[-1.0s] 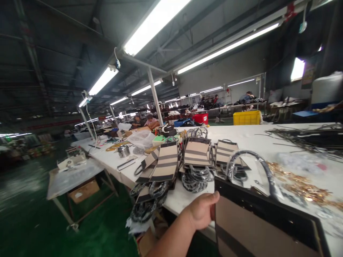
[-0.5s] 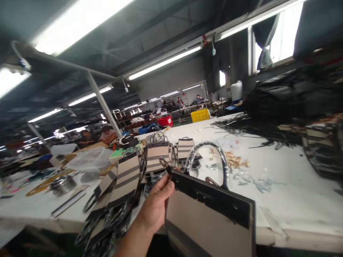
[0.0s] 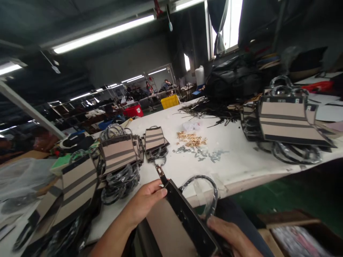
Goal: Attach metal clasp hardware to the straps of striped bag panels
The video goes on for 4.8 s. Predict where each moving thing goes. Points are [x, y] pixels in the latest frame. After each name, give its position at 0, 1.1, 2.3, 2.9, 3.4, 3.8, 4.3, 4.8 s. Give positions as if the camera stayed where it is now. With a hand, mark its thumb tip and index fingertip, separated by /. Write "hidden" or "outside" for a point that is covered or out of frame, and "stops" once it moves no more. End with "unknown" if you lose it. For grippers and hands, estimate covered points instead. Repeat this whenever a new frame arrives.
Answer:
metal hand tool: hidden hidden hidden [202, 158] [202, 157] [188, 177] [187, 178] [187, 181]
small rectangular metal backing plate: hidden hidden hidden hidden [200, 161] [182, 187] [183, 187] hidden
left hand: [169, 190]/[174, 184] [184, 187]/[183, 183] [188, 202]/[186, 186] [186, 201]/[185, 187] [187, 203]/[185, 190] [188, 204]/[185, 189] [186, 200]/[185, 188] [184, 194]/[185, 188]
right hand: [211, 256]/[199, 219] [196, 191]/[191, 185] [192, 191]/[188, 184] [200, 160]/[200, 160] [202, 159]/[202, 160] [185, 185]/[186, 186] [186, 186]/[187, 188] [187, 188]/[187, 189]

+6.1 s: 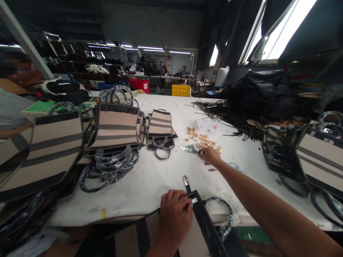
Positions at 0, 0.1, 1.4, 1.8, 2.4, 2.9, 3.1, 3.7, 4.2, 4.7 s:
striped bag panel with handles: [163, 236] [163, 236] [170, 252] [170, 253] [169, 251] [170, 250] [171, 252] outside outside outside
metal hand tool: [202, 152] [201, 151] hidden hidden [219, 203] [209, 191] [207, 188] [207, 195] [199, 203] [197, 199]
left hand: [188, 203]/[193, 204] [188, 203]/[193, 204] [194, 206]/[195, 205] [194, 206]/[195, 206] [194, 205]/[195, 206] [193, 204]/[195, 205] [193, 204]/[195, 204] [191, 206]/[186, 208] [190, 204]/[185, 209] [190, 204]/[189, 202]
right hand: [200, 155]/[199, 152] [200, 154]/[199, 153] [209, 223]/[202, 223] [208, 223]/[205, 222] [221, 175]/[225, 187] [218, 168]/[220, 178] [201, 178]/[206, 191] [199, 187]/[206, 204] [188, 199]/[198, 214] [193, 189]/[201, 207]

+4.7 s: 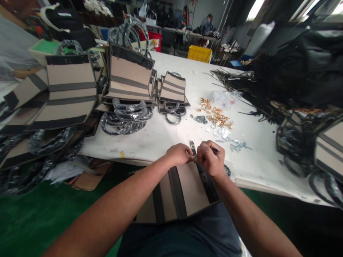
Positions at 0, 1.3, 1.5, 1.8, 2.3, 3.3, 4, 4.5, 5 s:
striped bag panel with handles: [174, 191] [176, 190] [175, 188] [175, 189] [174, 185] [174, 182] [171, 188] stops
metal hand tool: [207, 151] [215, 151] [216, 151] [216, 151] [222, 157] [221, 167] [216, 170] [216, 168] [231, 174]
left hand: [193, 160]/[192, 159] [208, 221]/[209, 182] [207, 217]/[209, 180] [208, 216]/[210, 181] [203, 211]/[208, 180] [205, 209]/[209, 179] [203, 211]/[208, 180] stops
right hand: [205, 143]/[209, 158] [208, 142]/[211, 153] [209, 141]/[211, 153] [209, 141]/[211, 153] [223, 142]/[226, 153] [234, 152]/[234, 163] [206, 162]/[212, 176] [210, 161]/[215, 175] [224, 168]/[228, 183]

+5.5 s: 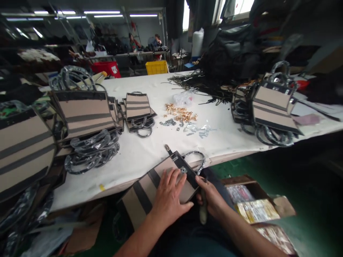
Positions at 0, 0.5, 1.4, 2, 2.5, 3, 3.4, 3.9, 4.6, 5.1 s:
striped bag panel with handles: [160, 194] [171, 210] [183, 217] [144, 221] [144, 208] [206, 204] [209, 192] [200, 177] [199, 173] [200, 177]
metal hand tool: [203, 207] [231, 207] [269, 237] outside outside [154, 188] [171, 151] [175, 151] [192, 133] [190, 133]
small rectangular metal backing plate: [175, 158] hidden hidden hidden hidden hidden [176, 213] [171, 193] stops
square metal washer: [183, 170] hidden hidden hidden hidden hidden [176, 187] [171, 176] stops
right hand: [196, 178]/[195, 183] [206, 212]/[199, 198] [228, 240]/[225, 225] outside outside unknown

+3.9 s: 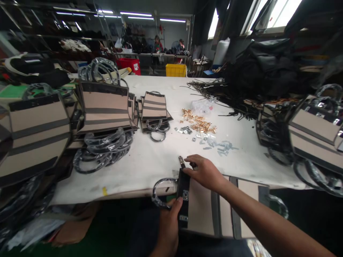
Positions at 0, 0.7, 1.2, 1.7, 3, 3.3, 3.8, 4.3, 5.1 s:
metal hand tool: [193, 165] [211, 146] [215, 148] [200, 185] [200, 187] [196, 184] [199, 176] [197, 177] [194, 178]
left hand: [183, 195]/[185, 199] [184, 190]/[186, 196] [184, 193]/[186, 198] [184, 192]/[184, 200] [183, 195]/[184, 202] [184, 195]/[184, 201] [184, 203]/[183, 200] [187, 186]/[190, 171] [182, 182]/[188, 171]
right hand: [186, 167]/[184, 160] [208, 149]/[207, 149] [204, 150]/[209, 156] [212, 164]/[211, 177] [194, 179]/[199, 194] [187, 180]/[194, 193] [195, 176]/[194, 172] [196, 176]/[194, 172] [194, 175]/[194, 178]

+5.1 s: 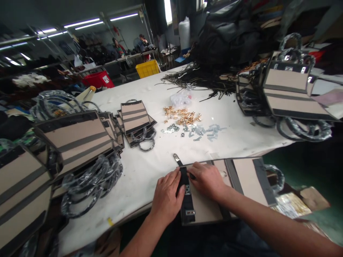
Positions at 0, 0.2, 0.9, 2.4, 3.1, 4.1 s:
striped bag panel with handles: [225, 191] [224, 192] [223, 193] [224, 202] [226, 197] [224, 195]
metal hand tool: [192, 176] [192, 178] hidden [187, 167] [186, 167] [195, 166]
left hand: [181, 185]/[184, 171] [181, 185]/[184, 172] [180, 186]/[183, 173] [183, 187]/[181, 173] [179, 175]/[177, 168] [184, 172]/[181, 175]
right hand: [190, 173]/[192, 175] [191, 178]/[190, 177] [190, 179]/[188, 177] [185, 174]/[184, 176] [186, 174]/[186, 172] [198, 141]/[204, 153]

